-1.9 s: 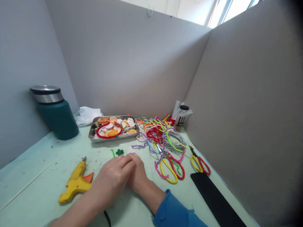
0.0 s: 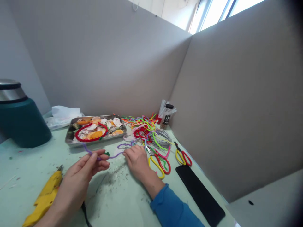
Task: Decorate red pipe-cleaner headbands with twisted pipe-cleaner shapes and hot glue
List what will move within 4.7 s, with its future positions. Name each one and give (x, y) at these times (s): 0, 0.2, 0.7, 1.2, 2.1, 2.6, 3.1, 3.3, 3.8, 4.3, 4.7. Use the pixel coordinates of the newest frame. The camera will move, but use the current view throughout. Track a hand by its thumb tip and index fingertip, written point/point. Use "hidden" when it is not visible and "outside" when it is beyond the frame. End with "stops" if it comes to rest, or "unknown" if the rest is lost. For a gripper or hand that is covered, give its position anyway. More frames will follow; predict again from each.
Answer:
long purple pipe cleaner: (111, 157) (116, 154) (125, 151) (126, 150) (126, 150) (122, 147) (119, 153) stops
bunch of multicolored pipe cleaners: (143, 129) (143, 129) (143, 129) (140, 129) (141, 130) (140, 134) (144, 125) (144, 123) (140, 129) stops
left hand: (100, 153)/(103, 152) (99, 153)/(102, 152) (101, 155)/(101, 149) (107, 158)/(108, 156) (110, 161)/(113, 160) (111, 162)/(113, 160) (110, 161)/(114, 161) (111, 162)/(115, 161) (114, 165)/(117, 165) (114, 167)/(119, 168) (114, 168)/(119, 169)
right hand: (124, 154)/(126, 156) (130, 150)/(131, 152) (139, 147)/(139, 150) (141, 134)/(141, 134) (136, 145)/(136, 141) (133, 157)/(131, 147) (156, 121)/(152, 115) (155, 116)/(152, 111) (149, 122)/(150, 120) unknown

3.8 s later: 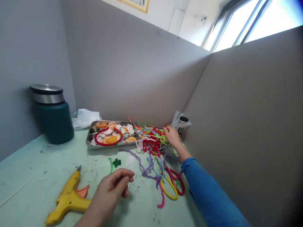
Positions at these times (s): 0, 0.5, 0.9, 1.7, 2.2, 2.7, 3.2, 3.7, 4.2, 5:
pale yellow pipe cleaner: hidden hidden hidden (174, 131) (161, 137) (155, 159) (151, 173) (139, 162) (137, 160) (140, 152)
curled blue pipe-cleaner piece: hidden hidden hidden (178, 118) (160, 140) (133, 174) (151, 167) (128, 173) stops
left hand: (132, 175)/(134, 175) (132, 178)/(135, 179) (132, 178)/(136, 180) (135, 180)/(136, 179) (132, 177)/(134, 176) (132, 182)/(133, 185) (137, 179)/(138, 190) (133, 175)/(130, 184) (132, 172)/(130, 180) (132, 172)/(130, 180)

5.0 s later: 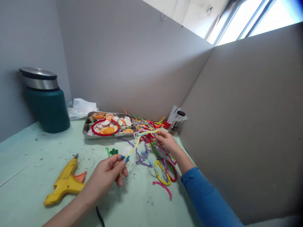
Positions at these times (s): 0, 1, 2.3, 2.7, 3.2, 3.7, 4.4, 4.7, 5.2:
pale yellow pipe cleaner: (137, 143) (141, 145) (162, 186) stops
curled blue pipe-cleaner piece: (125, 158) (129, 158) (139, 206) stops
short bright yellow pipe-cleaner piece: hidden hidden (154, 133) (130, 154) (126, 153) (124, 156) (127, 159) stops
left hand: (130, 159)/(127, 167) (129, 159)/(128, 163) (134, 170)/(132, 169) (130, 160)/(130, 162) (127, 158)/(126, 162) (127, 159)/(126, 157) (122, 159)/(127, 152) (125, 159)/(125, 164) (129, 161)/(128, 166)
right hand: (157, 136)/(154, 137) (156, 136)/(154, 138) (155, 135)/(156, 138) (131, 149)/(133, 152) (142, 151)/(141, 155) (130, 161)/(129, 163) (129, 162)/(129, 164) (129, 160)/(130, 160) (129, 159)/(131, 163)

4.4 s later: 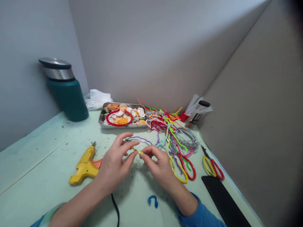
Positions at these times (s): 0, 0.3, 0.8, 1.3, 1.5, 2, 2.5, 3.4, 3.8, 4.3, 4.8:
pale yellow pipe cleaner: (180, 186) (180, 186) (180, 186) (180, 186) (180, 186) (180, 186) (180, 186) (180, 186) (180, 186) (176, 164) (178, 166)
short bright yellow pipe-cleaner piece: (140, 152) (141, 151) (141, 151) (140, 152) (139, 153) (141, 152) (143, 160) (136, 149) (137, 151) stops
left hand: (135, 151)/(140, 144) (138, 151)/(138, 156) (142, 154)/(141, 159) (141, 153)/(141, 160) (141, 154)/(139, 164) (142, 153)/(140, 163) (145, 159)/(145, 159) (138, 151)/(137, 148) (139, 153)/(138, 149) stops
right hand: (142, 155)/(142, 157) (143, 153)/(143, 153) (143, 152)/(144, 156) (146, 153)/(141, 151) (145, 155)/(139, 152) (145, 153)/(141, 156) (150, 161)/(150, 153) (195, 159)/(195, 164) (171, 150)/(176, 152) (173, 130)/(174, 131) (188, 172)/(184, 164)

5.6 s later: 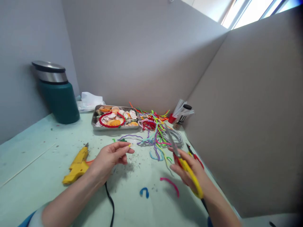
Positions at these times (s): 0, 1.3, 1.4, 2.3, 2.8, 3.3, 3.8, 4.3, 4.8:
large red and yellow scissors: (182, 161) (145, 158) (145, 158) (144, 159) (144, 161) (147, 157) (147, 157) stops
right hand: (173, 166)/(171, 151) (142, 165)/(142, 152) (142, 165)/(142, 152) (140, 165)/(141, 153) (141, 165)/(140, 156) (143, 163)/(145, 151) (141, 164)/(143, 152) (140, 166)/(142, 156) (141, 164)/(145, 161)

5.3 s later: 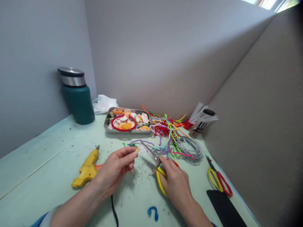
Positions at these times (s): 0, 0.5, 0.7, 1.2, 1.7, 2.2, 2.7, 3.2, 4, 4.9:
large red and yellow scissors: (160, 165) (174, 170) (174, 170) (174, 170) (174, 170) (174, 170) (162, 166) (167, 164) (162, 169) (160, 172)
short bright yellow pipe-cleaner piece: (137, 150) (140, 163) (140, 164) (142, 164) (145, 164) (145, 165) (141, 157) (138, 151) (138, 151) (134, 150)
left hand: (139, 154)/(138, 150) (143, 166)/(145, 161) (142, 166)/(147, 164) (144, 164)/(146, 166) (146, 164)/(145, 170) (147, 165)/(144, 171) (141, 158)/(138, 162) (137, 152)/(136, 155) (137, 152)/(137, 154) (134, 148)/(133, 152)
right hand: (158, 170)/(158, 158) (152, 159)/(150, 167) (146, 160)/(146, 168) (148, 161)/(148, 166) (148, 159)/(149, 168) (146, 162)/(150, 169) (168, 175)/(168, 167) (169, 166)/(168, 157) (158, 173)/(156, 159) (157, 177)/(155, 160)

